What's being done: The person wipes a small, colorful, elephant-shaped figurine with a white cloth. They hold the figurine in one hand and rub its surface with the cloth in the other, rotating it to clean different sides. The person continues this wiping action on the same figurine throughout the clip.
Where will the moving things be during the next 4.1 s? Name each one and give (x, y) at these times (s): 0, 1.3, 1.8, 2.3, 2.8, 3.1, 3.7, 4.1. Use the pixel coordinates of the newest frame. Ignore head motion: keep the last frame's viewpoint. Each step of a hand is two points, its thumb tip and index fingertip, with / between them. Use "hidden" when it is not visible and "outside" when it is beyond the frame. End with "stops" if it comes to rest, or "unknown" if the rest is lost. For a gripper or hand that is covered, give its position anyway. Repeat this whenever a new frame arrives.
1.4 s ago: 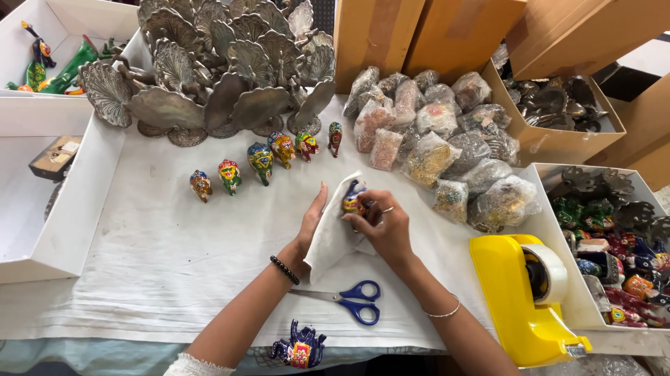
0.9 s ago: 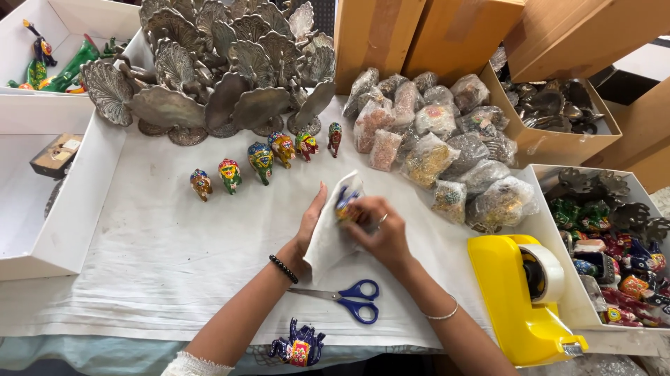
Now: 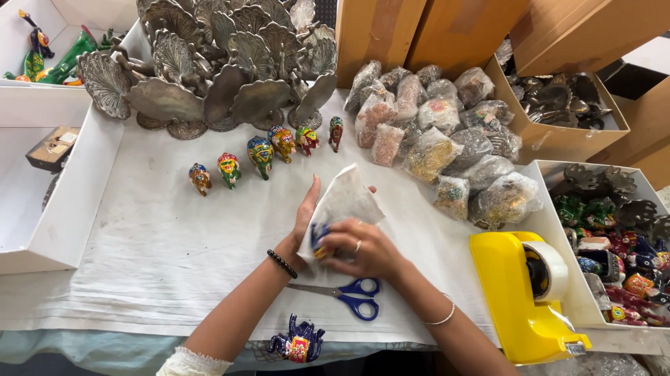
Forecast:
blue painted elephant figurine: (321, 241) (326, 220) (327, 209) (333, 208) (338, 201) (334, 200) (343, 197) (346, 192)
white cloth: (343, 205) (340, 195) (337, 199) (332, 235) (334, 225) (333, 224) (335, 220) (342, 217)
left hand: (313, 174)/(364, 179) (311, 177)/(363, 203) (312, 177)/(355, 190) (323, 179)/(339, 201) (342, 193)/(346, 187) (344, 197)/(344, 183) (327, 189)/(346, 173) (346, 202)/(351, 177)
right hand: (330, 252)/(330, 232) (327, 248)/(322, 235) (329, 238)/(321, 224) (369, 207)/(366, 203) (343, 220)/(347, 192) (334, 234)/(369, 174) (343, 216)/(351, 185) (351, 212)/(357, 177)

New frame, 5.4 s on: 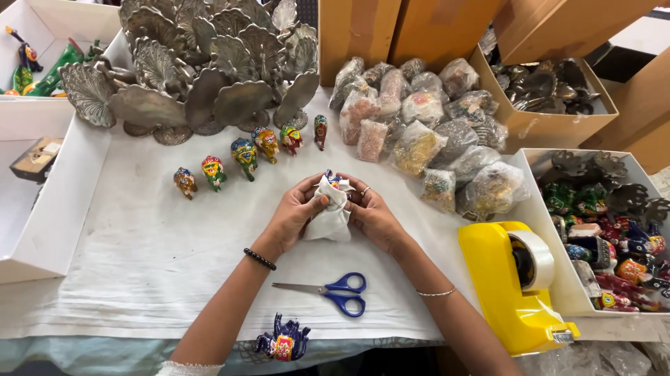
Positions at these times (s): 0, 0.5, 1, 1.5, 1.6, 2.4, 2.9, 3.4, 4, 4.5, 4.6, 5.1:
blue painted elephant figurine: (334, 184) (342, 185) (330, 182) (333, 187) (332, 192) (335, 207) (315, 206) (321, 216) (318, 205) (323, 209) (323, 208) (327, 203)
white cloth: (330, 215) (327, 215) (324, 212) (329, 216) (328, 221) (333, 226) (349, 174) (324, 182) (328, 190) (363, 212) (343, 213) (338, 187)
left hand: (327, 197)/(330, 174) (329, 194)/(327, 169) (323, 194)/(322, 170) (335, 200)/(334, 175) (334, 206)/(336, 184) (320, 188)/(335, 189) (299, 180)/(322, 175) (312, 190)/(306, 165) (305, 182)/(323, 172) (312, 180)/(328, 172) (324, 188)/(340, 177) (322, 186)/(335, 172)
right hand: (343, 201)/(337, 175) (342, 207)/(337, 180) (339, 201)/(332, 186) (343, 199)/(343, 192) (342, 200)/(340, 193) (362, 183)/(357, 180) (370, 183)/(367, 178) (324, 225)/(335, 195) (334, 222)/(328, 204) (373, 181)/(374, 170) (358, 190)/(357, 182) (325, 223)/(341, 171)

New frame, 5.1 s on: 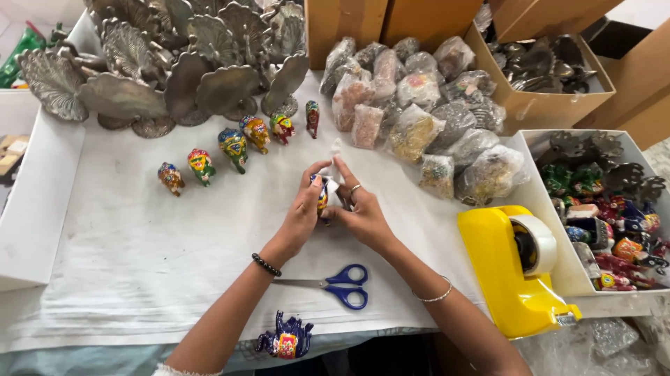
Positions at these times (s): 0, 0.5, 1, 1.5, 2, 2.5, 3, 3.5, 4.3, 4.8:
blue painted elephant figurine: (321, 197) (322, 206) (318, 198) (324, 198) (308, 188) (327, 192) (331, 188) (335, 190) (341, 192) (355, 201)
white cloth: (333, 180) (350, 177) (332, 192) (342, 189) (335, 193) (337, 182) (362, 192) (318, 194) (341, 186) (372, 191)
left hand: (316, 180)/(329, 164) (307, 175)/(330, 170) (316, 188)/(328, 159) (321, 192)/(325, 158) (296, 174)/(309, 153) (319, 182)/(321, 164) (331, 186)/(330, 160) (292, 169)/(326, 171) (316, 181)/(331, 168) (358, 209)/(354, 184)
right hand: (321, 217)/(334, 162) (350, 182)/(350, 163) (314, 224)/(339, 165) (325, 217)/(329, 181) (324, 211)/(326, 186) (335, 206)/(330, 177) (341, 196)/(341, 184) (321, 239)/(308, 188) (330, 202)/(335, 189) (368, 171)/(364, 202)

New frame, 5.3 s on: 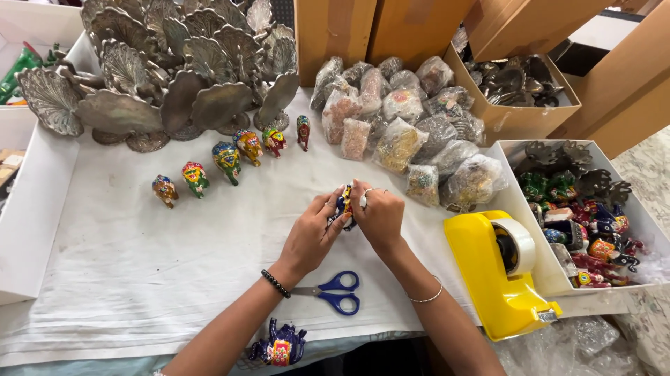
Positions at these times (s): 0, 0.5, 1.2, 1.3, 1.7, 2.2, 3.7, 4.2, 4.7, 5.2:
blue painted elephant figurine: (343, 206) (307, 203) (340, 197) (338, 197) (315, 212) (332, 206) (322, 204) (337, 211) (336, 210) (318, 207)
white cloth: (362, 201) (317, 186) (345, 213) (349, 209) (319, 179) (343, 205) (331, 178) (336, 197) (355, 200) (328, 178)
left hand: (347, 215)/(341, 185) (293, 188)/(314, 180) (327, 199)/(324, 197) (325, 199)/(322, 198) (313, 194)/(315, 185) (310, 189)/(321, 192) (304, 185)/(309, 219) (322, 198)/(317, 223) (331, 200)/(318, 211) (308, 186)/(308, 220)
right hand: (353, 183)/(360, 189) (315, 222)/(308, 185) (334, 197)/(338, 198) (333, 201)/(347, 198) (317, 235)/(309, 192) (325, 218)/(332, 210) (323, 217)/(330, 181) (323, 218)/(328, 193) (340, 192)/(342, 208) (341, 194)/(340, 167)

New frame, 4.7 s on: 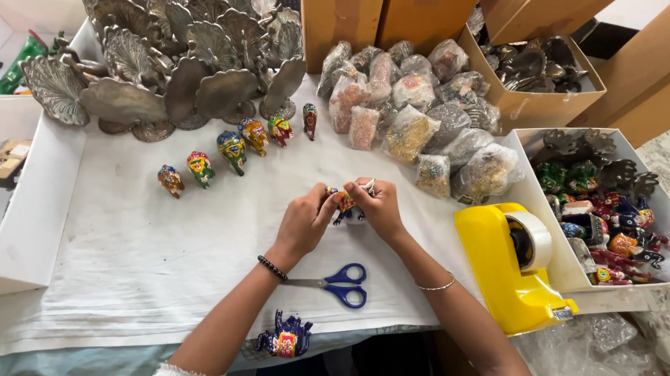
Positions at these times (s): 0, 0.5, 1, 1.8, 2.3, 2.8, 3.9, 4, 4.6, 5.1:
blue painted elephant figurine: (343, 204) (325, 201) (325, 214) (338, 213) (342, 207) (335, 192) (328, 212) (331, 206) (323, 213) (319, 213)
white cloth: (363, 194) (336, 171) (317, 184) (333, 196) (336, 193) (353, 191) (327, 183) (337, 172) (332, 190) (322, 181)
left hand: (338, 194)/(326, 205) (316, 179)/(315, 213) (318, 191)/(318, 212) (336, 201)/(325, 215) (337, 202)/(323, 205) (323, 187)/(327, 189) (312, 185)/(332, 194) (312, 182)/(334, 176) (311, 181)/(326, 188) (310, 182)/(318, 196)
right hand: (348, 185)/(350, 202) (349, 188)/(349, 160) (337, 211)/(321, 179) (340, 236)/(341, 205) (338, 224)/(334, 200) (356, 182)/(343, 184) (339, 197)/(337, 186) (345, 192)/(346, 180) (339, 204)/(340, 192) (323, 223)/(328, 189)

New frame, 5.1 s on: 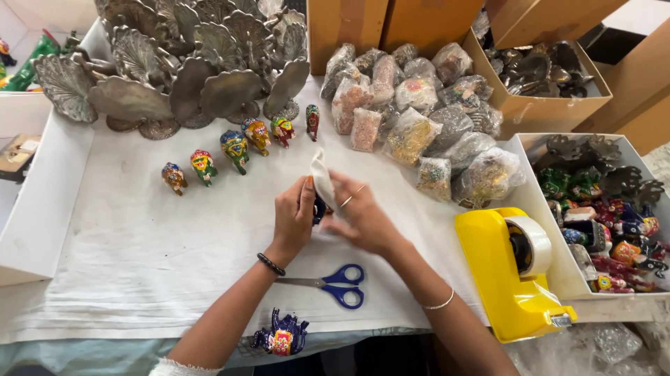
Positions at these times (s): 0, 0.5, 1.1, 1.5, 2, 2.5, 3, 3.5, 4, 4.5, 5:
blue painted elephant figurine: (319, 210) (327, 226) (333, 194) (349, 194) (355, 188) (364, 181) (329, 206) (334, 200) (357, 187) (381, 168) (349, 185)
white cloth: (322, 179) (327, 188) (338, 164) (353, 176) (355, 166) (353, 182) (326, 188) (312, 177) (315, 183) (327, 185) (332, 173)
left hand: (310, 179)/(319, 193) (331, 196)/(325, 202) (324, 186)/(316, 182) (341, 194)/(342, 180) (358, 225)/(358, 206) (341, 199)/(346, 189) (312, 176)/(334, 177) (298, 172)/(317, 166) (305, 170)/(319, 167) (321, 180)/(332, 177) (317, 187)/(339, 175)
right hand: (323, 220)/(329, 186) (314, 234)/(332, 190) (348, 187)/(346, 167) (345, 186)/(345, 175) (356, 182)/(351, 164) (365, 179)/(370, 162) (328, 216)/(337, 179) (331, 209)/(341, 179) (356, 191)/(346, 186) (371, 178)/(371, 170) (348, 194)/(357, 172)

